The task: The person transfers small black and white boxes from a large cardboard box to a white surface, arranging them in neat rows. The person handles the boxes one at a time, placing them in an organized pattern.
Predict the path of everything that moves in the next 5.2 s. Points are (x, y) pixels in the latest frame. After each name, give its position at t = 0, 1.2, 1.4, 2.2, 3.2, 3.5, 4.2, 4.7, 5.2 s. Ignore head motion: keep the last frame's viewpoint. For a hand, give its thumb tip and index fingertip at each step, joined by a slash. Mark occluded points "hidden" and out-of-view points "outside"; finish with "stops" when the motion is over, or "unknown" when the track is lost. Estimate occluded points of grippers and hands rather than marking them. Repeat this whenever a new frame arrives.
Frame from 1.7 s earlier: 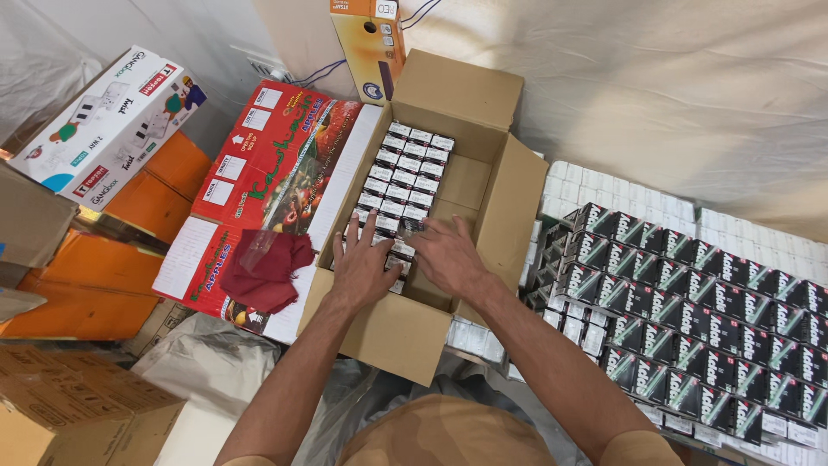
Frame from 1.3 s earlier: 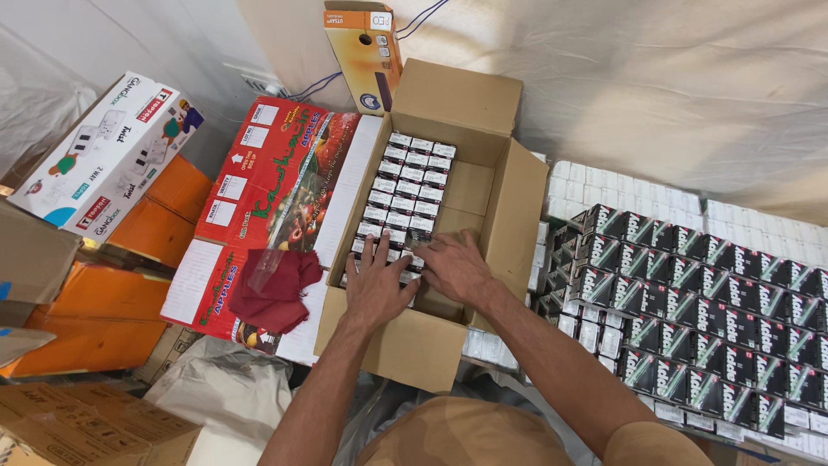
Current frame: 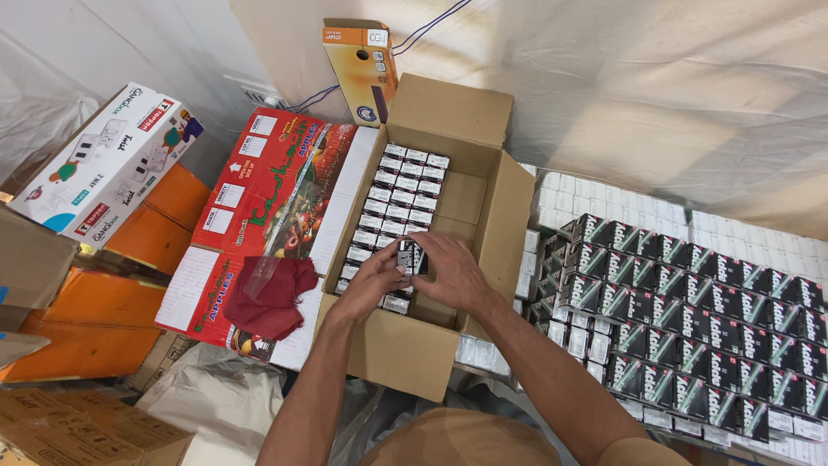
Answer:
small black and white box: (410, 256) (537, 310) (565, 329) (576, 325) stops
small black and white box: hidden (406, 284) (406, 284) (406, 284) (406, 284) (405, 284) (404, 283) (410, 267) (404, 250)
left hand: (403, 270)/(406, 236) (534, 316)/(529, 300) (557, 332)/(546, 315) (565, 333)/(567, 298) (537, 301)/(538, 272) (468, 277)/(468, 249) (395, 278)/(402, 264) (401, 277)/(401, 260) (400, 255)/(393, 230)
right hand: (414, 276)/(408, 234) (539, 332)/(558, 290) (565, 349)/(586, 314) (583, 344)/(590, 324) (573, 332)/(581, 313) (489, 312)/(491, 285) (408, 295)/(408, 283) (409, 278)/(408, 258) (412, 266)/(416, 238)

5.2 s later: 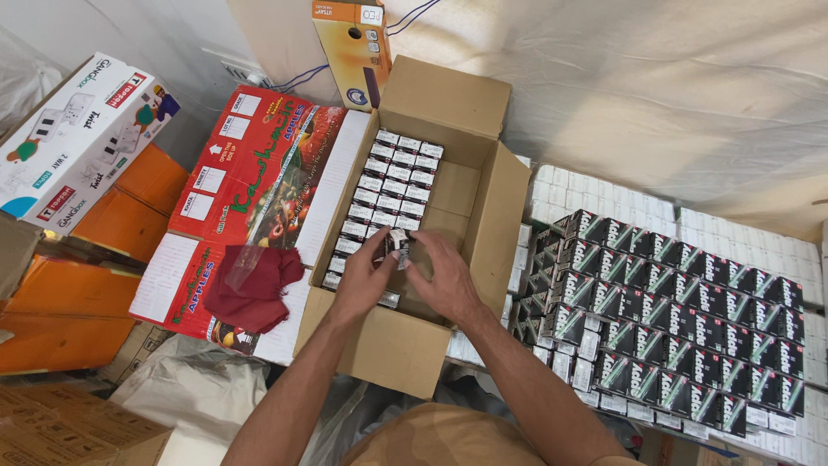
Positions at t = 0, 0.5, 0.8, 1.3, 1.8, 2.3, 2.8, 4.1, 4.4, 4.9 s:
small black and white box: (399, 246) (407, 248) (444, 250) (585, 308) (603, 339) stops
left hand: (394, 252)/(387, 225) (387, 246)/(399, 234) (426, 244)/(432, 234) (558, 295)/(551, 264) (577, 349)/(587, 311) (575, 345)/(588, 311) (575, 348)/(584, 313) (406, 253)/(405, 232) (401, 244)/(397, 225) (412, 250)/(396, 229)
right hand: (407, 263)/(411, 234) (407, 273)/(418, 225) (441, 278)/(462, 228) (579, 330)/(607, 284) (602, 365)/(625, 325) (597, 353)/(614, 330) (602, 357)/(613, 330) (421, 256)/(418, 234) (418, 242)/(418, 226) (421, 247)/(418, 238)

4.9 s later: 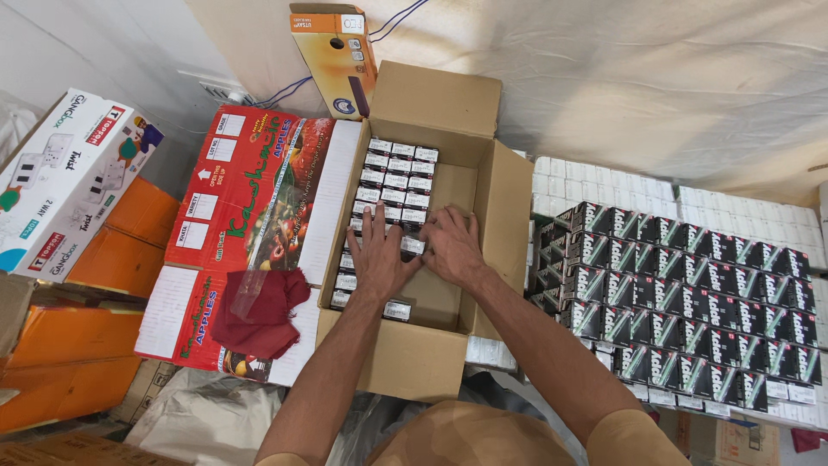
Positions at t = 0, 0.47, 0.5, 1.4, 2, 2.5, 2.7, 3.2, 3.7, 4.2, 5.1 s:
small black and white box: (413, 245) (416, 256) (414, 257) (479, 254) (580, 337) (579, 357) stops
left hand: (419, 258)/(401, 238) (427, 260)/(404, 248) (427, 260)/(404, 250) (473, 254)/(465, 233) (556, 313)/(566, 299) (566, 362)/(555, 350) (570, 364)/(560, 350) (571, 357)/(562, 345) (554, 342)/(551, 335) (480, 277)/(483, 269) (397, 215)/(406, 227)
right hand: (428, 254)/(424, 244) (431, 265)/(418, 249) (431, 267)/(416, 249) (470, 276)/(481, 226) (585, 366)/(588, 316) (583, 380)/(592, 343) (590, 380)/(597, 353) (594, 378)/(598, 355) (604, 367)/(607, 348) (502, 278)/(504, 256) (420, 232)/(419, 210)

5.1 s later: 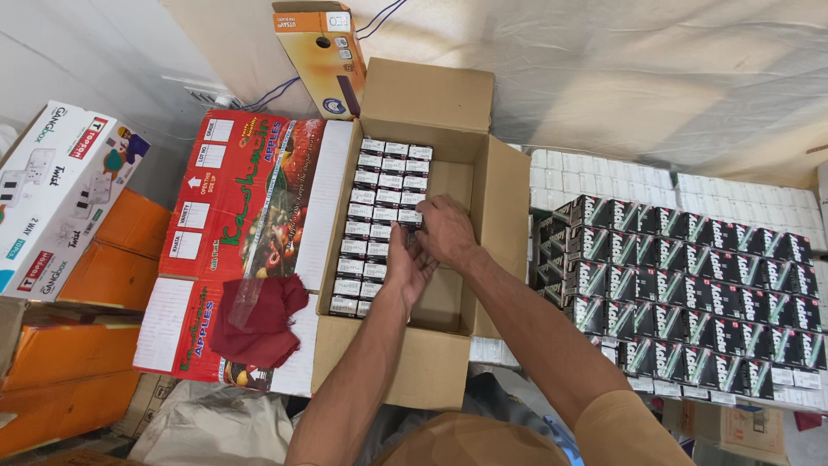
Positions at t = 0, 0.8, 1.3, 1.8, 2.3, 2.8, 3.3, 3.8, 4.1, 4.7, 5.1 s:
small black and white box: (410, 217) (464, 236) (599, 310) (653, 365) (633, 359) stops
left hand: (395, 217)/(404, 227) (453, 221)/(452, 236) (584, 298)/(582, 296) (634, 391)/(619, 327) (609, 384)/(615, 327) stops
right hand: (419, 233)/(417, 209) (475, 223)/(474, 208) (610, 345)/(621, 290) (665, 394)/(671, 347) (640, 384)/(647, 357) (636, 380)/(646, 357) (633, 380)/(644, 363) (635, 381)/(644, 365) (637, 380)/(644, 364) stops

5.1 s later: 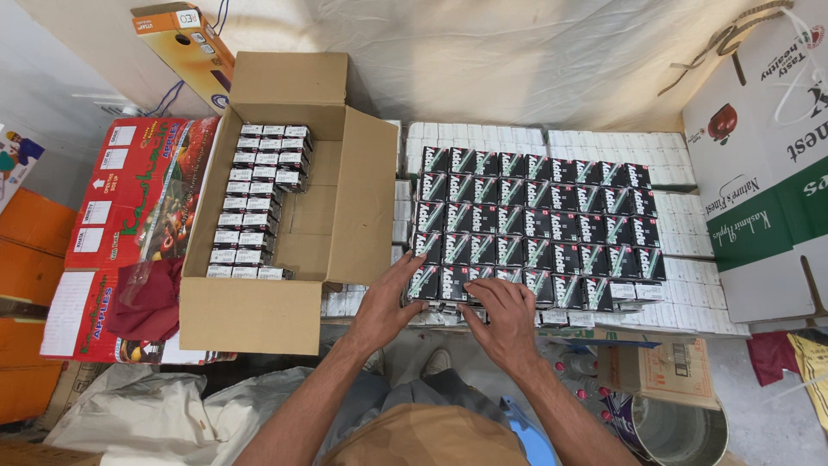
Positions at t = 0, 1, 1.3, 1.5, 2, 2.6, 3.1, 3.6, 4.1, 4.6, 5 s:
small black and white box: (287, 177) (287, 177) (287, 177) (287, 177) (287, 177) (287, 177) (287, 177) (287, 177) (287, 177) (283, 179) (279, 162)
left hand: (425, 305)/(426, 252) (448, 301)/(443, 233) (460, 309)/(444, 227) (443, 251)/(434, 200) (426, 164)/(420, 159) (418, 161)/(419, 158) (423, 179)/(421, 170) (380, 202)/(377, 175) (291, 194)/(291, 178) (276, 180)/(295, 188) (268, 155)/(283, 169)
right hand: (464, 303)/(465, 285) (435, 281)/(445, 236) (438, 271)/(448, 227) (452, 217)/(463, 185) (487, 161)/(486, 151) (485, 159)/(484, 150) (479, 182)/(480, 167) (410, 176)/(405, 154) (287, 180)/(284, 167) (293, 188)/(292, 182) (274, 176)/(275, 147)

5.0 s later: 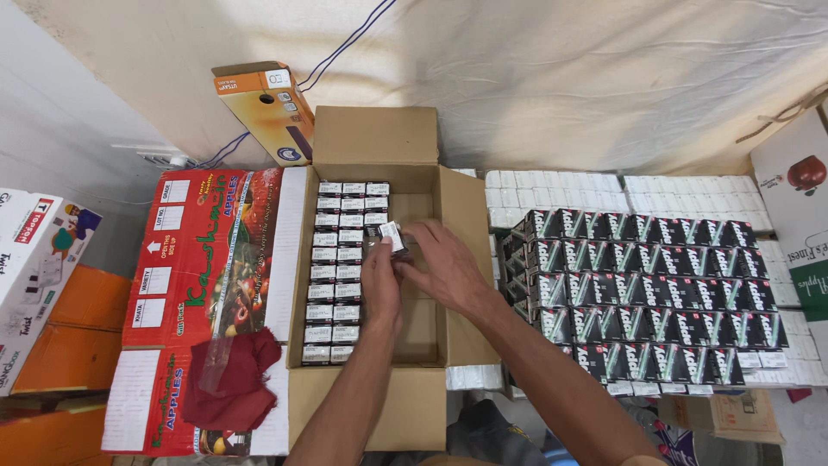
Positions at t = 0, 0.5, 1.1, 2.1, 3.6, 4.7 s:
small black and white box: (392, 238) (542, 283) (611, 222) (608, 222) (599, 224) (599, 224)
small black and white box: (375, 219) (375, 219) (375, 219) (375, 219) (375, 221) (393, 231)
left hand: (388, 235)/(400, 248) (546, 243)/(555, 271) (609, 261)/(601, 222) (586, 250)/(557, 215) (373, 242)/(370, 234) (382, 237)/(384, 232)
right hand: (401, 261)/(400, 230) (553, 309)/(557, 261) (616, 243)/(627, 205) (622, 243)/(625, 206) (392, 240)/(384, 223) (387, 241)/(399, 227)

